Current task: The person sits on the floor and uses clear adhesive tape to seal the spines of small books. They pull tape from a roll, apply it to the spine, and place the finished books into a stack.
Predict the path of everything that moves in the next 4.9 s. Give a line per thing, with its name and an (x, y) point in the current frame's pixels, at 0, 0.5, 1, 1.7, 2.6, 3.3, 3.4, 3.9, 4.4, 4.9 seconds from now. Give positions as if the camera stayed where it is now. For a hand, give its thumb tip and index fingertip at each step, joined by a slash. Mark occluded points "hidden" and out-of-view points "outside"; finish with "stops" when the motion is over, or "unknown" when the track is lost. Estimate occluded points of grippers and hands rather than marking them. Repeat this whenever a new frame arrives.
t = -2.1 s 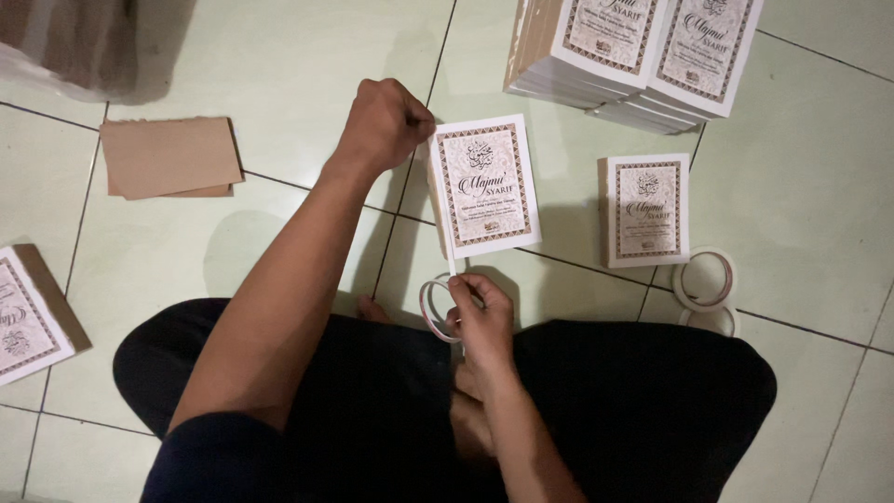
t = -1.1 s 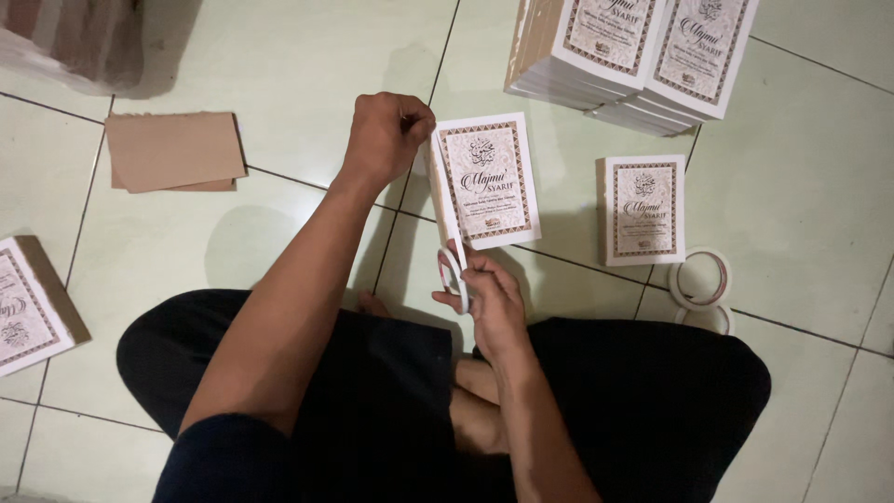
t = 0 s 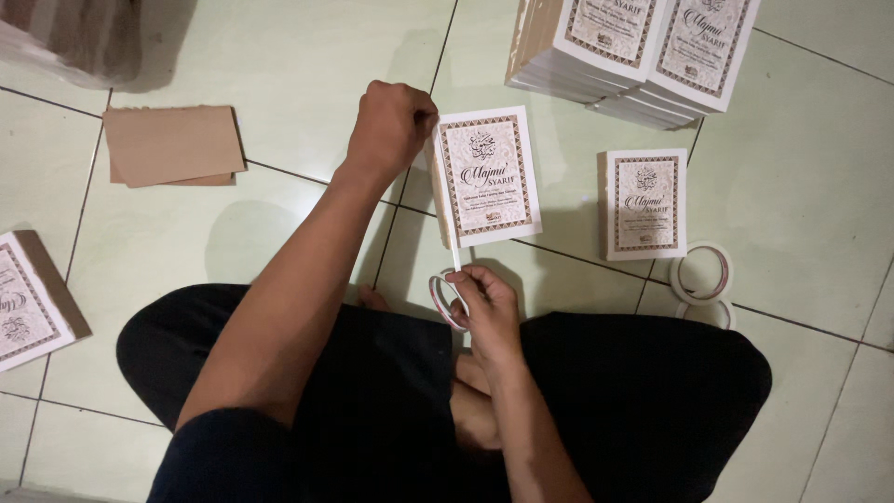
thin white tape roll: (450, 300) (450, 301) (449, 299) (451, 292) (420, 283) (416, 285) (418, 284) (424, 319) (530, 332) (530, 324)
left hand: (415, 130)/(426, 139) (420, 124)/(435, 133) (423, 123)/(437, 130) (459, 240)/(466, 217) (454, 245)/(470, 220) (451, 245)/(468, 220) (452, 246)/(468, 220) (463, 242)/(472, 214) (481, 237)/(445, 208) (484, 229)/(455, 209)
right hand: (455, 284)/(458, 286) (462, 275)/(458, 283) (458, 271)/(454, 284) (458, 267)/(458, 272) (458, 254)/(459, 264) (452, 259)/(453, 264) (451, 258)/(452, 263) (447, 289)/(455, 297) (574, 314)/(569, 317) (571, 304)/(571, 316)

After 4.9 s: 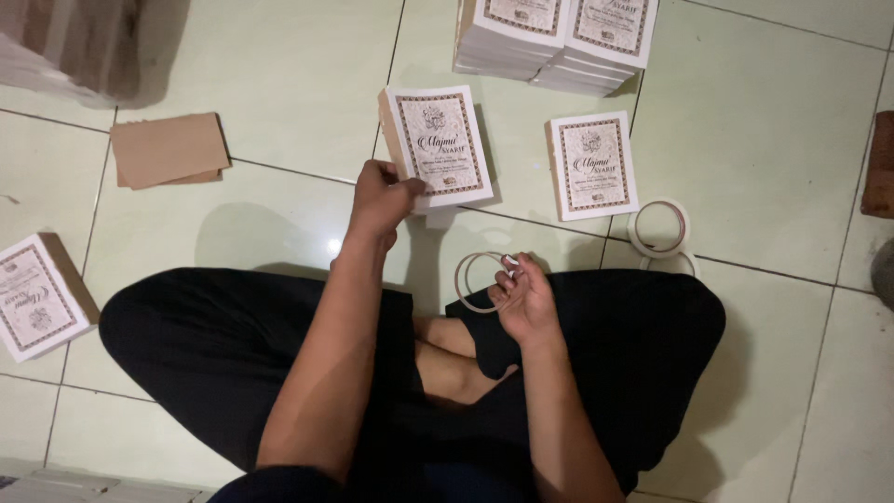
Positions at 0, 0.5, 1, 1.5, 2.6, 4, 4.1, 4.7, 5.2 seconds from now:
thin white tape roll: (483, 282) (483, 281) (476, 278) (470, 281) (476, 270) (413, 262) (408, 259) stops
white Majmu' Syarif book: (437, 145) (442, 143) outside outside outside stops
left hand: (425, 193)/(402, 181) (430, 179)/(423, 162) outside outside (462, 130)/(449, 102) (382, 119)/(387, 112) stops
right hand: (519, 260)/(520, 271) (513, 263)/(517, 273) (499, 269)/(507, 267) (498, 267)/(503, 265) (487, 264)/(491, 261) (422, 241)/(424, 243) stops

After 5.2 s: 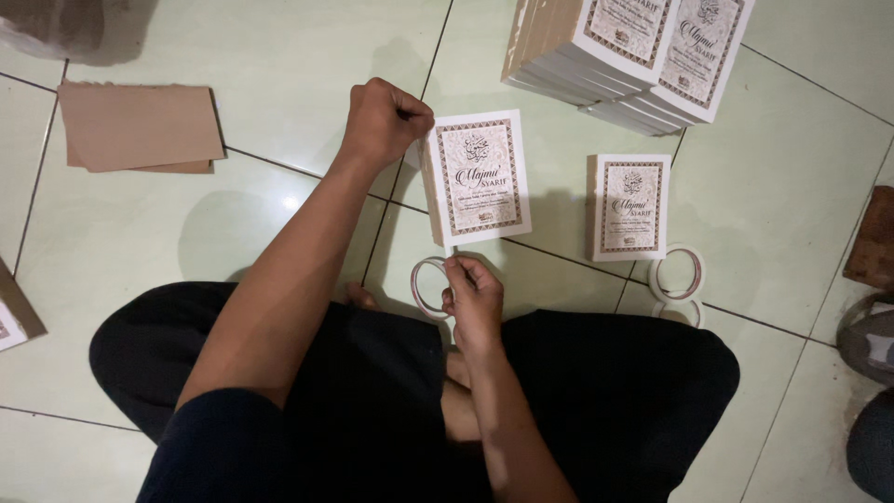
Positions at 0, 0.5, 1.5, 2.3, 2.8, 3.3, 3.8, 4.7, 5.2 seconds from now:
thin white tape roll: (433, 288) (432, 289) (420, 289) (467, 321) (511, 327) (518, 319) (514, 320) (514, 320) (515, 328)
white Majmu' Syarif book: (626, 24) (626, 24) (626, 24) (626, 24) (632, 28) (590, 48) (371, 86) (378, 174) (378, 174)
left hand: (427, 128)/(435, 127) (434, 127)/(435, 115) (444, 249)/(452, 220) (497, 185)/(481, 160) (609, 39)/(577, 31) (546, 66)/(535, 51) (318, 143)/(311, 124) (610, 65)/(528, 30) (613, 63)/(575, 20)
right hand: (451, 267)/(450, 272) (450, 266)/(448, 271) (451, 257)/(450, 266) (502, 298)/(499, 303) (544, 317)/(546, 313) (549, 314)/(552, 313) (548, 310)/(549, 309) (546, 312)/(548, 309) (542, 315)/(547, 310)

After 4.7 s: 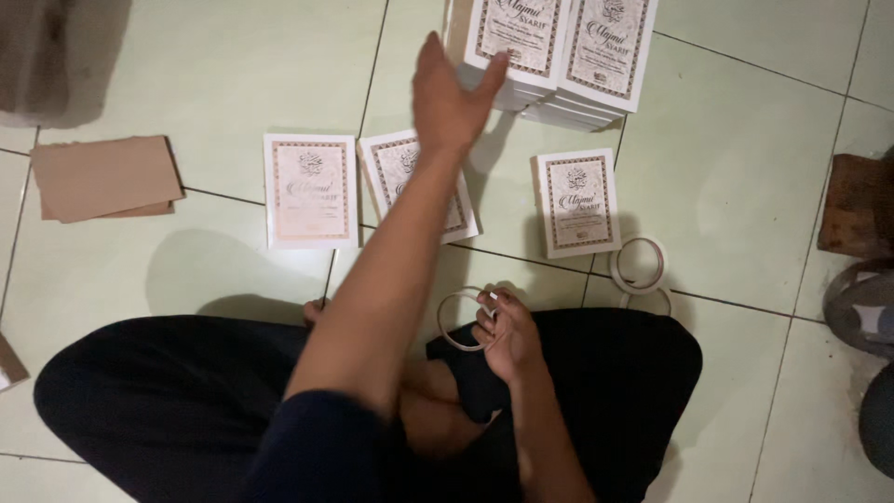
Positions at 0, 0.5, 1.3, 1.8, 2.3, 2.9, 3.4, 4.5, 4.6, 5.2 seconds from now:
thin white tape roll: (467, 319) (469, 327) (471, 328) (472, 328) (463, 317) (464, 316) (466, 316) (494, 293) (498, 296) (433, 335)
white Majmu' Syarif book: (517, 28) (516, 32) (532, 33) (528, 39) (525, 39) (525, 39) (520, 64) (448, 391) (412, 399) (358, 395)
left hand: (501, 64)/(430, 44) (514, 63)/(471, 30) (503, 71)/(477, 57) (507, 67)/(481, 74) (493, 72)/(474, 79) (503, 73)/(467, 76) (487, 114)/(508, 91) (418, 286)/(424, 281) (432, 302)/(440, 289) (410, 318)/(397, 280)
right hand: (497, 308)/(499, 305) (495, 312)/(500, 306) (497, 314)/(495, 310) (497, 310)/(498, 306) (498, 310)/(498, 305) (499, 307)/(497, 301) (501, 308)/(501, 303) (520, 301)/(499, 290) (530, 310)/(499, 285) (411, 407)/(419, 355)

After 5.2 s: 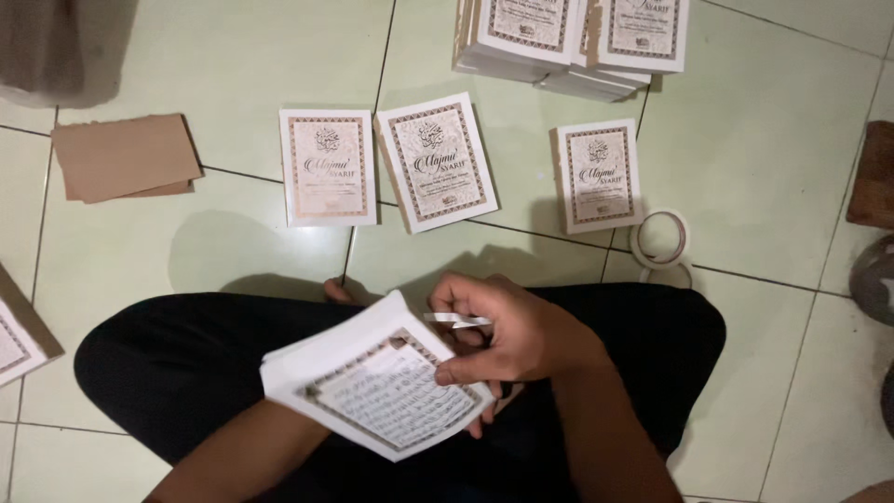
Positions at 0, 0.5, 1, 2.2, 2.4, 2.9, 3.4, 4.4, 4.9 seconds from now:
thin white tape roll: (458, 321) (527, 218) (537, 226) (484, 288) (481, 286) (473, 284) (472, 283) (475, 280) (488, 277)
white Majmu' Syarif book: (380, 380) (455, 247) (436, 194) (441, 207) stops
left hand: (429, 303)/(416, 265) (393, 256)/(424, 243) (421, 222)/(397, 208) (462, 168)/(470, 166) (462, 143)/(470, 142) (460, 140)/(468, 136) stops
right hand: (439, 393)/(444, 341) (485, 238)/(512, 221) (539, 226)/(541, 229) (494, 269)/(496, 263) (493, 269)/(493, 266) (488, 266)/(485, 269) (488, 267)/(485, 269) (493, 261)/(488, 268) (495, 260)/(499, 253)

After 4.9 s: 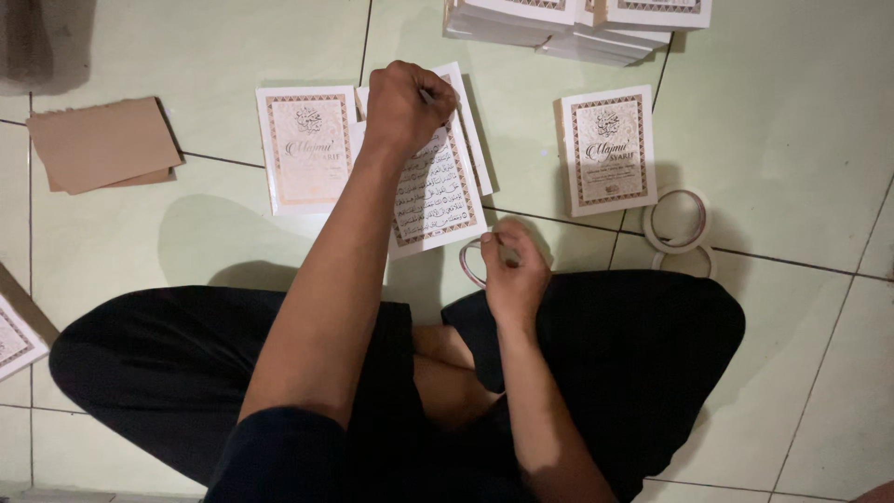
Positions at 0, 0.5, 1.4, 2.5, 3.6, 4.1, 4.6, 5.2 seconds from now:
thin white tape roll: (483, 263) (490, 259) (490, 272) (497, 272) (701, 160) (705, 24) outside (714, 9)
white Majmu' Syarif book: (433, 187) (433, 187) (414, 171) (410, 164) outside outside outside outside
white Majmu' Syarif book: (658, 7) (658, 7) (658, 7) (658, 7) (658, 7) outside outside outside
left hand: (443, 113)/(459, 112) (452, 108)/(461, 109) (480, 193)/(484, 181) (449, 218)/(462, 188) (523, 29)/outside (517, 42)/outside (520, 34)/outside (507, 32)/outside
right hand: (490, 245)/(496, 237) (494, 245)/(495, 239) (507, 239)/(505, 240) (515, 246)/(512, 244) (719, 109)/(696, 132) (676, 2)/outside (666, 5)/(696, 1) (645, 46)/(709, 0)

